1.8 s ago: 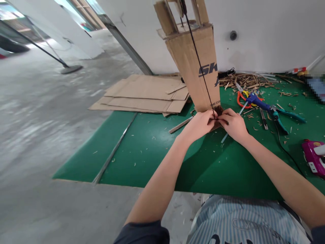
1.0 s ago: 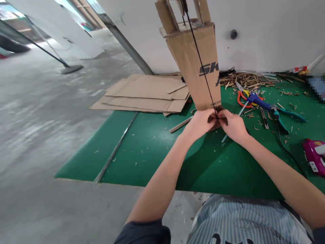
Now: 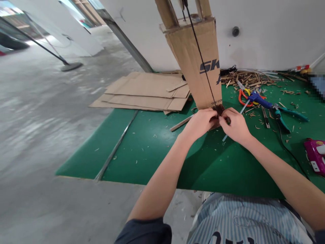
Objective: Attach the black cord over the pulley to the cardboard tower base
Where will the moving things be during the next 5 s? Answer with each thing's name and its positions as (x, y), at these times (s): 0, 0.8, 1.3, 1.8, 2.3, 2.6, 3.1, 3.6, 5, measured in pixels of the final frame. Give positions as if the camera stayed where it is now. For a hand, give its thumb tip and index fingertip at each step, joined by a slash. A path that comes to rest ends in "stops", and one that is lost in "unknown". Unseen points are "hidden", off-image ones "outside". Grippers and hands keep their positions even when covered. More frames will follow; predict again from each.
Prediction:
black cord: (206, 72) (206, 72) (205, 74) (206, 73) (208, 72) (212, 71) (210, 71) (210, 73) (208, 75)
left hand: (216, 120)/(215, 125) (214, 120)/(215, 123) (217, 120)/(215, 122) (215, 117)/(216, 120) (217, 121)/(219, 121) (221, 116)/(223, 118) (219, 117)/(222, 118) (219, 117)/(223, 119) (221, 115)/(221, 119)
right hand: (221, 117)/(223, 123) (222, 114)/(217, 113) (221, 114)/(217, 115) (221, 137)/(226, 146) (224, 122)/(221, 117) (227, 120)/(223, 114) (226, 119)/(222, 118) (225, 121)/(221, 119) (225, 123)/(216, 123)

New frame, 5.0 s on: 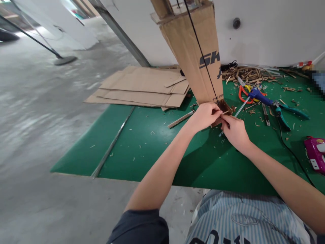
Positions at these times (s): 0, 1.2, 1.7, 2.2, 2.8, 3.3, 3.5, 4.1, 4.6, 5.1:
left hand: (220, 112)/(221, 116) (216, 113)/(220, 115) (219, 114)/(220, 116) (218, 113)/(221, 116) (217, 114)/(219, 118) (217, 115)/(218, 120) (217, 117)/(219, 120) (217, 119)/(219, 122) (219, 120)/(220, 118) (219, 117)/(221, 117)
right hand: (224, 121)/(216, 120) (222, 116)/(219, 117) (224, 116)/(220, 115) (225, 116)/(219, 117) (224, 117)/(221, 116) (225, 118)/(222, 120) (226, 117)/(224, 119) (226, 121)/(225, 122) (228, 117)/(225, 118) (226, 115)/(223, 117)

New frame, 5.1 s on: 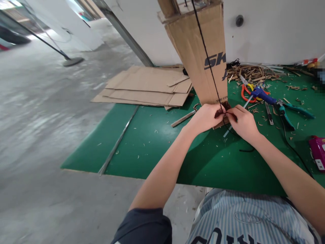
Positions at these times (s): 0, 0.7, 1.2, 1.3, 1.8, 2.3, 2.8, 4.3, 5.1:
cardboard tower with pulley: (202, 54) (205, 54) (206, 55) (206, 55) (205, 55) (207, 55) (207, 54) stops
left hand: (221, 115)/(224, 115) (221, 116)/(223, 118) (219, 116)/(221, 119) (220, 116)/(221, 119) (221, 117)/(224, 120) (219, 118)/(224, 122) (220, 112)/(223, 115) (224, 120)/(223, 118) (221, 121)/(221, 121)
right hand: (229, 114)/(226, 116) (230, 113)/(230, 114) (254, 96)/(250, 94) (257, 90)/(256, 88) (259, 131)/(262, 124) (230, 120)/(229, 124) (231, 128)/(228, 132) (231, 121)/(227, 119) (229, 114)/(227, 118)

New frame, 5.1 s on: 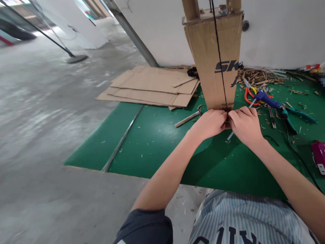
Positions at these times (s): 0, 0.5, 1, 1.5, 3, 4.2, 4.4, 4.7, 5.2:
left hand: (225, 123)/(224, 123) (223, 122)/(221, 123) (223, 121)/(222, 122) (224, 122)/(221, 124) (223, 125)/(220, 125) (218, 118)/(219, 122) stops
right hand: (232, 116)/(231, 120) (231, 119)/(229, 121) (228, 123)/(226, 120) (229, 124)/(225, 117) (228, 120)/(225, 122) (230, 117)/(229, 117) (228, 116)/(230, 118) (227, 117)/(229, 119) (227, 124)/(226, 121)

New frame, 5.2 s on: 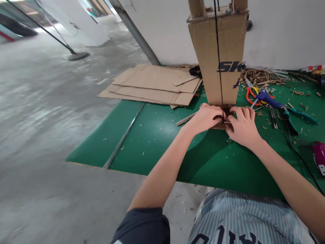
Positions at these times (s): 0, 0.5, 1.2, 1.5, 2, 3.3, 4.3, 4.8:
black cord: (220, 69) (221, 70) (219, 71) (219, 71) (220, 71) (232, 66) (231, 74) (230, 75)
cardboard tower with pulley: (219, 59) (220, 60) (218, 60) (218, 60) (218, 59) (225, 58) stops
left hand: (220, 118)/(223, 122) (221, 119)/(224, 124) (219, 118)/(221, 125) (219, 118)/(224, 124) (221, 118)/(225, 123) (232, 112)/(235, 114) (230, 114)/(232, 117) (231, 115)/(233, 115)
right hand: (228, 124)/(228, 121) (226, 125)/(227, 123) (226, 133)/(228, 129) (225, 130)/(227, 129) (230, 128)/(229, 131) (239, 136)/(228, 133) (274, 94)/(269, 92) (272, 93)/(266, 86)

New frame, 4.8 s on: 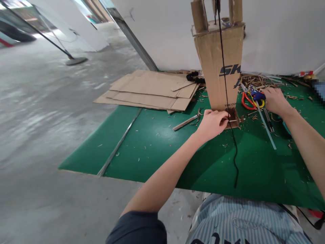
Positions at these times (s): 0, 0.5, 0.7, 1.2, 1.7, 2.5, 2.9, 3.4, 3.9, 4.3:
left hand: (226, 120)/(228, 119) (226, 122)/(229, 119) (226, 121)/(229, 117) (224, 121)/(229, 109) (226, 122)/(231, 116) (228, 121)/(236, 114) (227, 120)/(238, 114) (229, 121)/(234, 113) (230, 121)/(234, 117) (230, 123)/(236, 117)
right hand: (266, 98)/(261, 91) (231, 131)/(237, 132) (237, 129)/(237, 130) (236, 127)/(231, 121) (237, 124)/(233, 123) (235, 125)/(230, 122) (234, 124)/(230, 122) (234, 126)/(229, 124) (234, 123)/(229, 123) (233, 123)/(230, 124)

